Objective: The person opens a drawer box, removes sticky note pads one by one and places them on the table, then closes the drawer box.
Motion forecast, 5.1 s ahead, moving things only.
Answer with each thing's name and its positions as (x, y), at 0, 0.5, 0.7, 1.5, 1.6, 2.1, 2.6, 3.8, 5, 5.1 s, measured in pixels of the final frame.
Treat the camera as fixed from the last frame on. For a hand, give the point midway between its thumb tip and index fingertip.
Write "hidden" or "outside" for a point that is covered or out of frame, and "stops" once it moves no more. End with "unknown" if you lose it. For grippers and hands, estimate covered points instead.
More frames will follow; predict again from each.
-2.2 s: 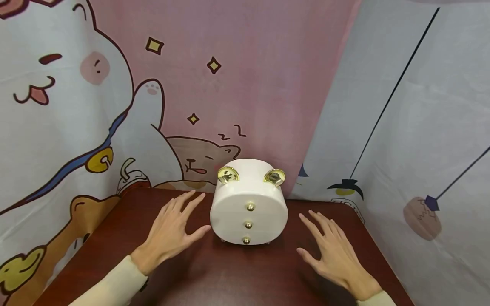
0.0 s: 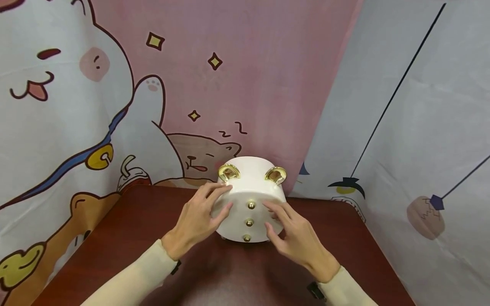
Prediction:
white drawer with arched front and gold knob: (250, 201) (250, 201) (250, 201) (250, 201) (251, 202) (251, 201) (250, 203) (251, 208) (252, 215) (252, 216)
right hand: (271, 214) (260, 210) (259, 209) (255, 208) (255, 208) (255, 208) (256, 210) (257, 216) (257, 227) (257, 227)

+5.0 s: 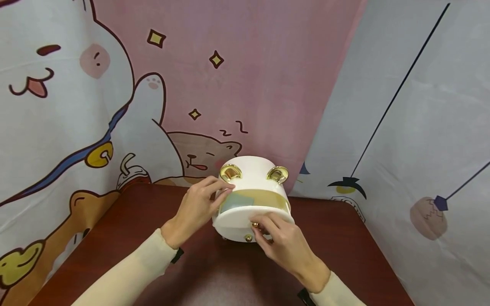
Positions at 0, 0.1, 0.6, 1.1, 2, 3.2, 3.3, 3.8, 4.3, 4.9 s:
white drawer with arched front and gold knob: (253, 214) (253, 215) (252, 218) (253, 220) (253, 224) (254, 227) stops
right hand: (258, 226) (258, 227) (257, 231) (258, 236) (256, 244) (257, 250) (257, 251) (257, 255) (257, 256) (266, 254)

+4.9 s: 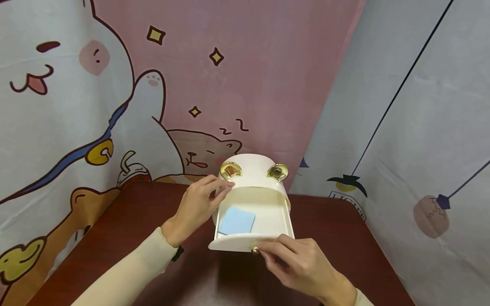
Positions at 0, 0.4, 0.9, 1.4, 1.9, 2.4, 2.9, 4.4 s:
light blue sticky note pad: (237, 221) (237, 221) (237, 221) (237, 221) (237, 221) (237, 220) (248, 219) (249, 223)
right hand: (266, 252) (272, 243) (275, 225) (265, 214) (251, 221) (254, 221) (262, 220) (253, 226)

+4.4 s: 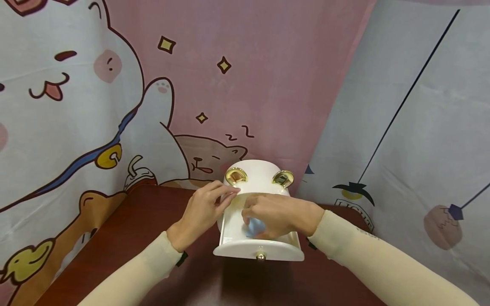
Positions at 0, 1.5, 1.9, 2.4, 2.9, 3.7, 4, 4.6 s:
light blue sticky note pad: (256, 226) (260, 224) (261, 221) (263, 215) (263, 211) (272, 205) (276, 203) (283, 201)
right hand: (258, 232) (258, 231) (258, 227) (260, 222) (262, 218) (271, 213) (275, 210) (281, 207)

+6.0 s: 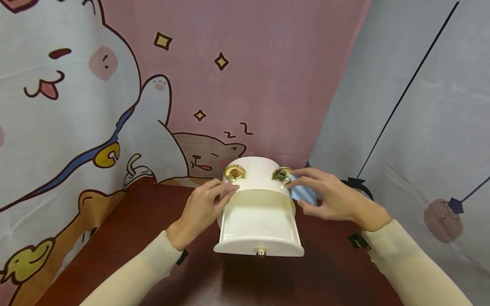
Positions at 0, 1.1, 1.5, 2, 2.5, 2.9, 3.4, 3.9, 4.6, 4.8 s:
light blue sticky note pad: (303, 192) (316, 196) (319, 201) (321, 208) (320, 215) (320, 219) (319, 222) (317, 226) stops
right hand: (301, 196) (314, 198) (317, 203) (319, 212) (319, 219) (319, 222) (318, 226) (317, 231) (317, 235) (317, 236)

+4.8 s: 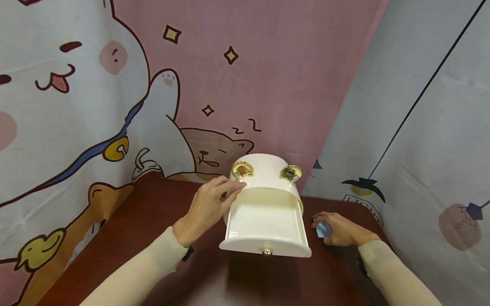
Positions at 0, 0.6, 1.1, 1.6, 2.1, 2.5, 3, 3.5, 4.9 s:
right hand: (324, 236) (323, 236) (324, 236) (323, 230) (324, 224) (321, 222) (321, 221) (318, 225) (273, 260)

